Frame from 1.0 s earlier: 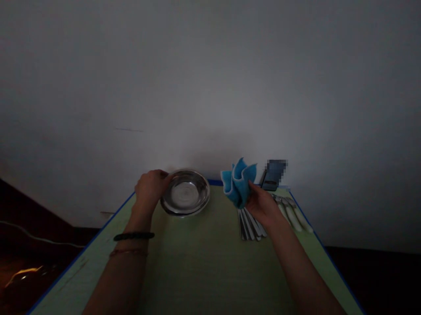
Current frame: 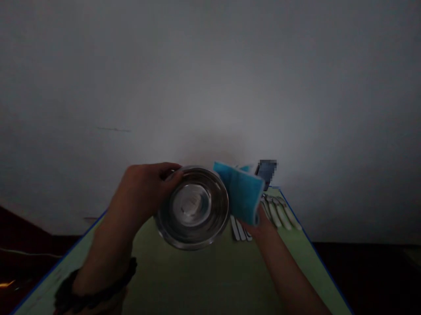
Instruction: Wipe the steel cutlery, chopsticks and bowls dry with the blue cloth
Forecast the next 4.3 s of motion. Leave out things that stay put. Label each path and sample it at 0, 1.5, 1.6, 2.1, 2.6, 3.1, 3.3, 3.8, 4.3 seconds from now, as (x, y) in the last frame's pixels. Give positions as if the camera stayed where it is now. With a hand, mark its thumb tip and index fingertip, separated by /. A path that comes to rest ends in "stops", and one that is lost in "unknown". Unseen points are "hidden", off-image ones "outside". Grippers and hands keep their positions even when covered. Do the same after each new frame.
blue cloth: (241, 191) (242, 178) (248, 175) (244, 180) (243, 177) (246, 177) (245, 184) (246, 175) (240, 180)
steel bowl: (192, 207) (223, 204) (229, 170) (230, 199) (227, 184) (224, 170) (225, 187) (219, 175) (243, 185)
left hand: (181, 172)/(180, 171) (216, 190)/(221, 188) (214, 173)/(216, 172) (226, 203)/(227, 188) unknown
right hand: (239, 182)/(227, 178) (242, 186)/(238, 177) (245, 177)/(242, 177) (249, 188)/(244, 182) (247, 174)/(241, 172) (246, 175)/(240, 179) (241, 181)/(236, 179) (247, 175)/(246, 173) (232, 184)/(229, 170)

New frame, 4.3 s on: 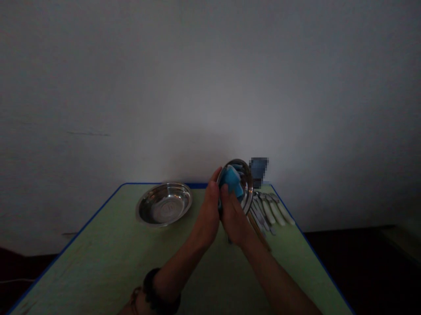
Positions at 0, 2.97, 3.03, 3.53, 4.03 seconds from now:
blue cloth: (232, 182) (226, 178) (225, 185) (256, 164) (220, 181)
steel bowl: (235, 187) (206, 172) (203, 177) (225, 189) hidden
left hand: (215, 183)/(223, 169) (188, 161)/(194, 159) (188, 162)/(191, 157) (199, 170)/(199, 197) (204, 172)/(203, 193)
right hand: (223, 188)/(219, 172) (228, 201)/(214, 192) (228, 204)/(217, 198) (257, 168)/(246, 174) (219, 195)/(221, 162)

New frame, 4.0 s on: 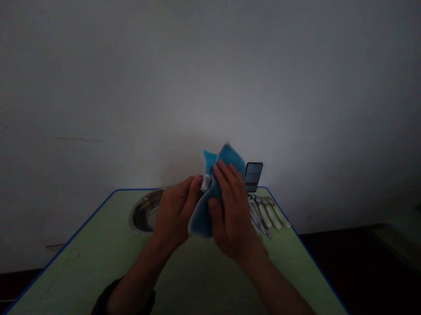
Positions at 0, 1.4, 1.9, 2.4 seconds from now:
blue cloth: (217, 186) (230, 185) (252, 177) (227, 178)
steel bowl: hidden (207, 176) (229, 193) (205, 215)
left hand: (201, 178)/(200, 198) (192, 178)/(213, 184) (219, 183)/(221, 209) (203, 173)/(205, 204)
right hand: (216, 200)/(218, 167) (225, 192)/(243, 169) (250, 176)/(240, 172) (213, 207)/(211, 177)

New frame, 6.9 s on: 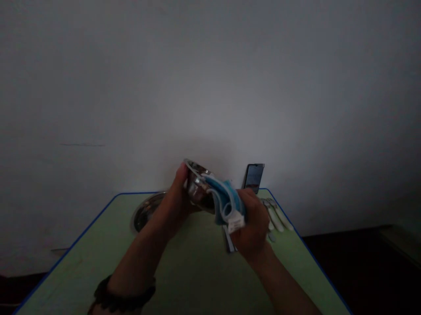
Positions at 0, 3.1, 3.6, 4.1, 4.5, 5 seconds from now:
blue cloth: (226, 201) (196, 271) (204, 273) (204, 273) (204, 273) (212, 209)
steel bowl: hidden (183, 207) (282, 256) (299, 258) (305, 269) (305, 269)
steel bowl: (158, 214) (158, 214) (158, 214) (164, 212) (155, 218) (127, 241)
right hand: (235, 209)/(231, 192) (202, 279)/(201, 253) (297, 240)/(292, 243) (305, 234)/(305, 223) (223, 256)/(219, 227) (219, 204)/(221, 198)

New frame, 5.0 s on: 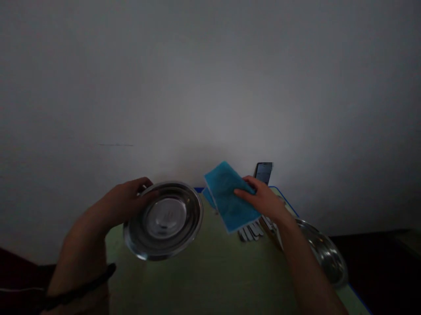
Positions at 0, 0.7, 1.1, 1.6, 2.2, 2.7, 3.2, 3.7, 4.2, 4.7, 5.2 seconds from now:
blue cloth: (230, 196) (240, 214) (229, 191) (224, 201) (223, 195) (217, 212) (220, 201) (241, 210) (220, 194) (239, 216) (223, 196)
steel bowl: (163, 220) (202, 222) (212, 209) (211, 211) (208, 189) (202, 218) (217, 176) (217, 214) (217, 172) (216, 217) (222, 176)
left hand: (162, 191)/(156, 195) (201, 197)/(196, 201) (199, 195)/(200, 195) (198, 191)/(194, 194) (197, 179)/(195, 195) (204, 195)/(208, 196) (197, 168)/(198, 172) (219, 196)/(229, 183) (197, 169)/(190, 155) (217, 201)/(228, 185) (204, 176)/(198, 159)
right hand: (236, 192)/(237, 188) (228, 194)/(226, 195) (213, 203)/(205, 182) (225, 182)/(226, 190) (228, 180)/(229, 180) (218, 194)/(221, 192) (234, 182)/(232, 181) (233, 196)/(236, 192) (239, 176)/(237, 177) (232, 196)/(238, 194) (241, 179)/(236, 178)

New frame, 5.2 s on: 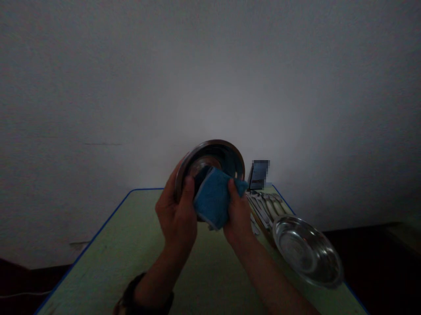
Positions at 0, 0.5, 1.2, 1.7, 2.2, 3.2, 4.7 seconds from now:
blue cloth: (215, 198) (230, 214) (225, 205) (224, 196) (240, 192) (201, 202) (202, 191)
steel bowl: (209, 179) (203, 220) (211, 189) (216, 185) (196, 172) (207, 182) (206, 183)
left hand: (192, 179)/(185, 160) (209, 200)/(220, 181) (206, 186)/(202, 162) (203, 183)/(200, 161) (181, 169)/(174, 151) (182, 166)/(193, 166) (178, 169)/(192, 173)
right hand: (233, 179)/(230, 179) (224, 194)/(231, 192) (223, 185)/(223, 181) (240, 177)/(238, 174) (252, 171)/(243, 177) (200, 210)/(193, 198) (198, 225)/(192, 203)

